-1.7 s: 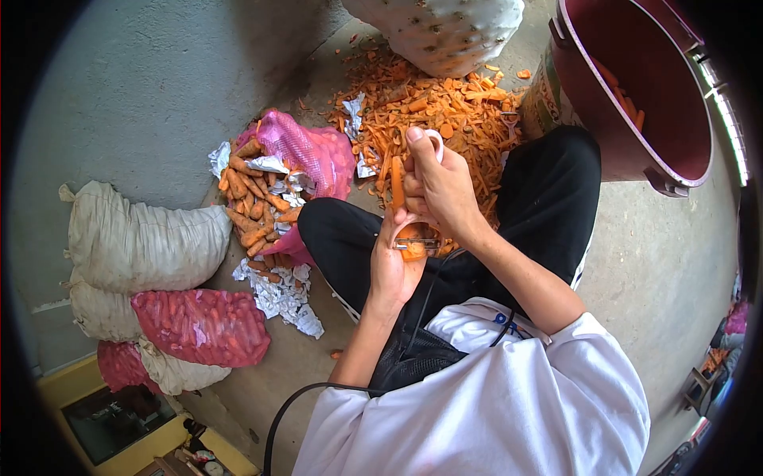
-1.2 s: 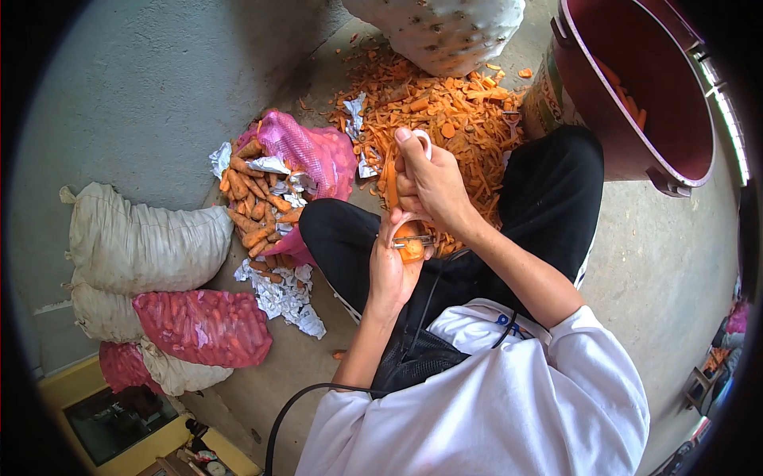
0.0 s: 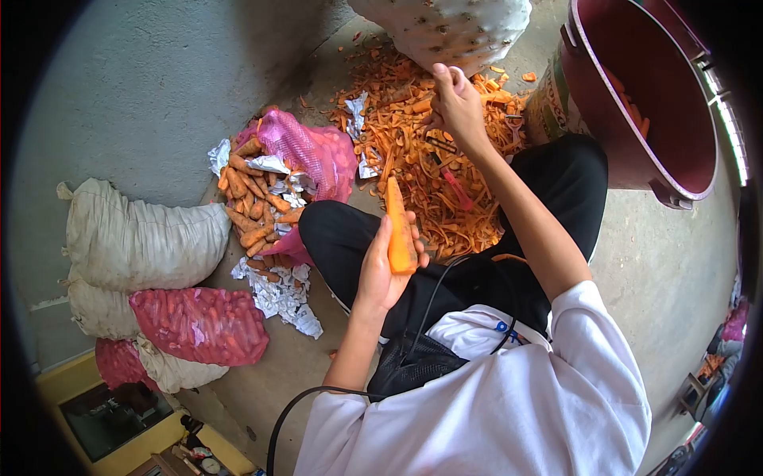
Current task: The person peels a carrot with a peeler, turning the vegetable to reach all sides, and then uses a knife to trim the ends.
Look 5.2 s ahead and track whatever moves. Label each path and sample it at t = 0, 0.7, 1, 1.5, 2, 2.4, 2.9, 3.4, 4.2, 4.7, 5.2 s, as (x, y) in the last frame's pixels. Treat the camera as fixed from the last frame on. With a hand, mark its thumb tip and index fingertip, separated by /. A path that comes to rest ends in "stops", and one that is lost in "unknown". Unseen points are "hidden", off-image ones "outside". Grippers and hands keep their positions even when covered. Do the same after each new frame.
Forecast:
orange carrot: (399, 228) (394, 218) (408, 222) (411, 231) (399, 236) (389, 226) (403, 227) (402, 225) (406, 224) (420, 233) (421, 245)
pink Y-shaped peeler: (448, 112) (439, 217) (437, 216) (437, 198) (440, 99) (524, 249) (514, 250) (499, 142) (441, 222) (430, 220) (430, 110)
long strip of carrot peel: (510, 257) (510, 257) (510, 257) (510, 257) (510, 257) (517, 287) (510, 291) hidden hidden hidden hidden
left hand: (383, 217)/(413, 215) (375, 211)/(405, 218) (393, 218)/(405, 232) (395, 220)/(413, 203) (373, 230)/(410, 214) (373, 216)/(395, 215) (386, 220)/(409, 214) (385, 222)/(412, 211) (403, 222)/(410, 237) (405, 234)/(419, 229) (401, 243)/(432, 232)
right hand: (440, 67)/(438, 88) (458, 142)/(440, 182) (444, 142)/(432, 183) (443, 127)/(434, 165) (433, 57)/(429, 76) (489, 285)/(509, 253) (484, 260)/(501, 260) (461, 139)/(482, 131) (446, 148)/(440, 192) (409, 157)/(411, 190) (421, 73)/(419, 90)

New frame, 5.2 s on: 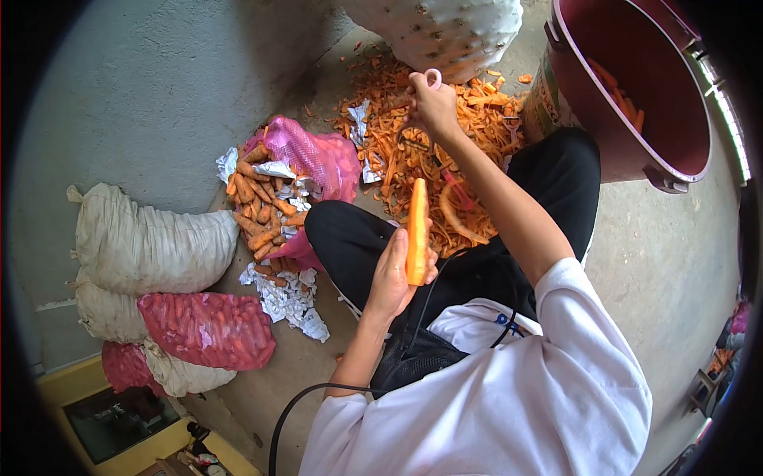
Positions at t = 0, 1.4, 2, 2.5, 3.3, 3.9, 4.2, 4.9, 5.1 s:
orange carrot: (417, 234) (387, 200) (406, 215) (390, 211) (384, 203) (393, 208) (398, 220) (377, 204) (381, 204)
pink Y-shaped peeler: (423, 109) (415, 195) (413, 175) (417, 86) (420, 184) (407, 169) (404, 101) (412, 196) (411, 196)
left hand: (398, 232)/(428, 222) (380, 204)/(395, 203) (389, 214)/(408, 197) (373, 207)/(399, 192) (365, 197)/(400, 192) (378, 207)/(395, 186) (376, 216)/(411, 200) (360, 204)/(391, 194) (365, 205)/(391, 209)
right hand: (413, 76)/(412, 92) (416, 126)/(412, 155) (397, 116)/(402, 145) (409, 43)/(408, 64) (433, 119)/(425, 151) (395, 110)/(398, 142) (391, 63)/(395, 83) (427, 126)/(419, 164) (420, 127)/(415, 163)

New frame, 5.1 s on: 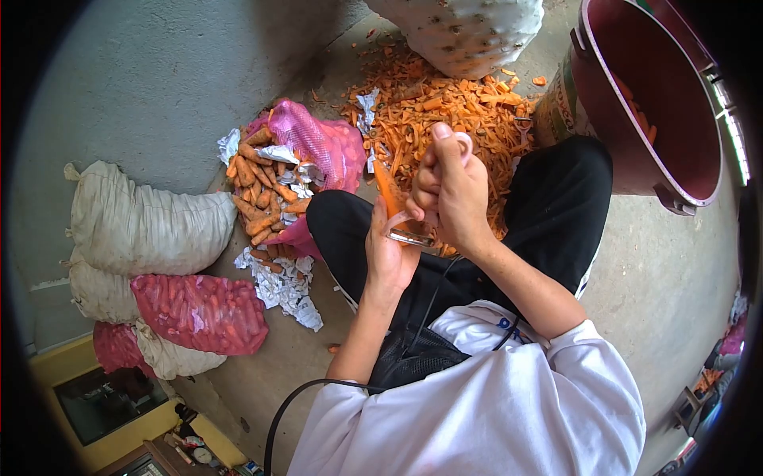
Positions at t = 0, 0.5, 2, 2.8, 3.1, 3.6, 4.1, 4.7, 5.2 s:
orange carrot: (391, 200) (402, 204) (390, 199) (389, 200) (389, 199) (414, 220) (382, 199) (395, 202) (398, 204)
pink Y-shaped peeler: (428, 196) (419, 194) (438, 139) (430, 191) (427, 189) (429, 170) (412, 159) (448, 186) (433, 199)
left hand: (374, 199)/(401, 206) (380, 205)/(411, 210) (370, 193)/(397, 178) (376, 198)/(401, 194) (372, 198)/(398, 188) (394, 212)/(421, 197) (362, 198)/(387, 181) (373, 197)/(406, 190) (383, 208)/(412, 201)
right hand: (443, 124)/(434, 161) (401, 122)/(405, 156) (441, 70)/(436, 110) (433, 117)/(431, 157) (438, 113)/(431, 149) (415, 101)/(419, 137) (377, 143)/(398, 145) (448, 98)/(460, 155) (426, 130)/(436, 173)

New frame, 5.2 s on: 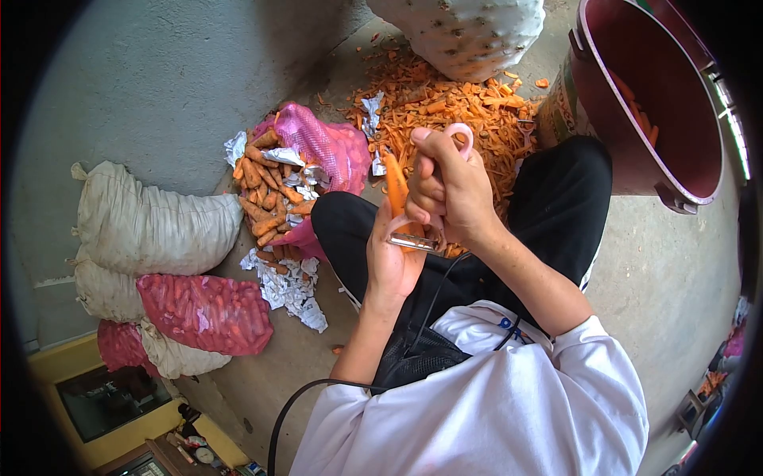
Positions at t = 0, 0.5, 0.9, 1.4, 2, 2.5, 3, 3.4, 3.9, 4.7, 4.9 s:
orange carrot: (399, 203) (423, 224) (415, 217) (402, 219) (408, 223) (409, 221) (412, 222) (406, 232) (405, 221) stops
pink Y-shaped peeler: (430, 196) (436, 167) (430, 180) (425, 90) (447, 118) (421, 202) (422, 196) (480, 88) (449, 180) (453, 160) (434, 201)
left hand: (384, 207)/(413, 200) (404, 216)/(430, 215) (391, 206)/(424, 201) (383, 213)/(417, 205) (389, 215)/(422, 210) (392, 216)/(417, 217) (390, 220)/(411, 213) (387, 226)/(421, 227) (387, 216)/(418, 214) (385, 220)/(416, 218) (386, 219)/(417, 224)
right hand: (423, 130)/(433, 172) (420, 110)/(432, 139) (412, 117)/(425, 151) (398, 59)/(409, 86) (434, 71)/(441, 97) (400, 145)/(417, 176) (394, 143)/(417, 177) (478, 37)/(483, 60) (435, 116)/(451, 153) (450, 99)/(454, 134) (423, 135)/(436, 178)

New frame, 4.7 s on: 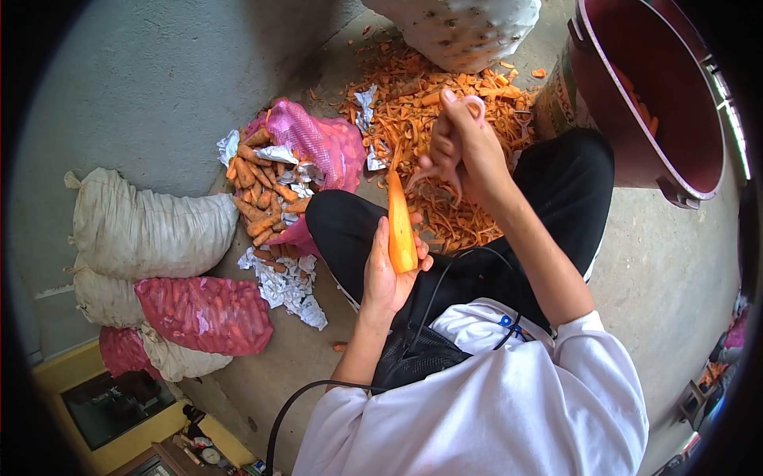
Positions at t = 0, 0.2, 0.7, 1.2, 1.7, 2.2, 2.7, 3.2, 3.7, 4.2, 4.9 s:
orange carrot: (399, 224) (404, 223) (407, 228) (410, 230) (415, 232) (410, 223) (412, 228) (406, 210) (419, 199) stops
pink Y-shaped peeler: (449, 157) (431, 202) (450, 154) (474, 103) (433, 203) (437, 196) (462, 133) (454, 173) (457, 180) (461, 179) (464, 178)
left hand: (381, 220)/(413, 217) (381, 219)/(413, 224) (381, 222)/(415, 224) (386, 228)/(419, 228) (389, 223)/(422, 231) (385, 220)/(418, 229) (388, 226)/(424, 229) (383, 208)/(417, 210) (413, 199)/(426, 197) (417, 223)/(428, 193) (407, 205)/(427, 190)
right hand: (446, 93)/(451, 130) (417, 133)/(432, 177) (436, 87)/(445, 127) (478, 46)/(483, 84) (410, 149)/(433, 184) (421, 132)/(439, 169) (451, 78)/(453, 115) (428, 150)/(435, 166) (417, 169)/(425, 177) (422, 166)/(433, 177) (426, 164)/(433, 175)

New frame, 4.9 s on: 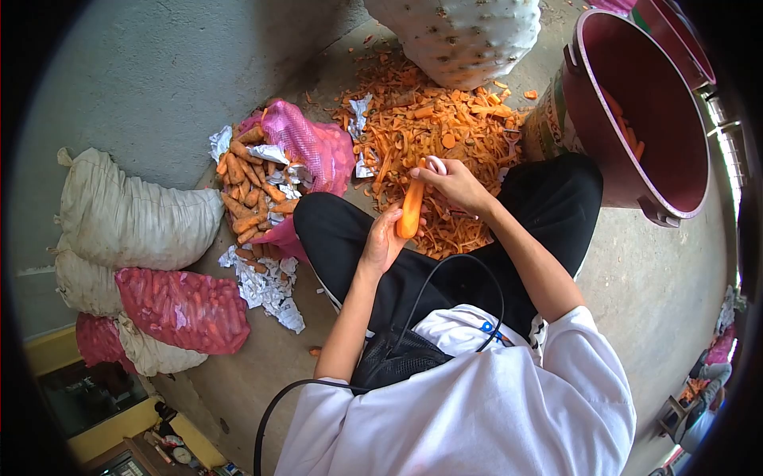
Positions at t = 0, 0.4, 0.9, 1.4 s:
right hand: (417, 172)/(422, 184) (416, 172)/(427, 183) (421, 164)/(433, 178) (429, 157)/(438, 177)

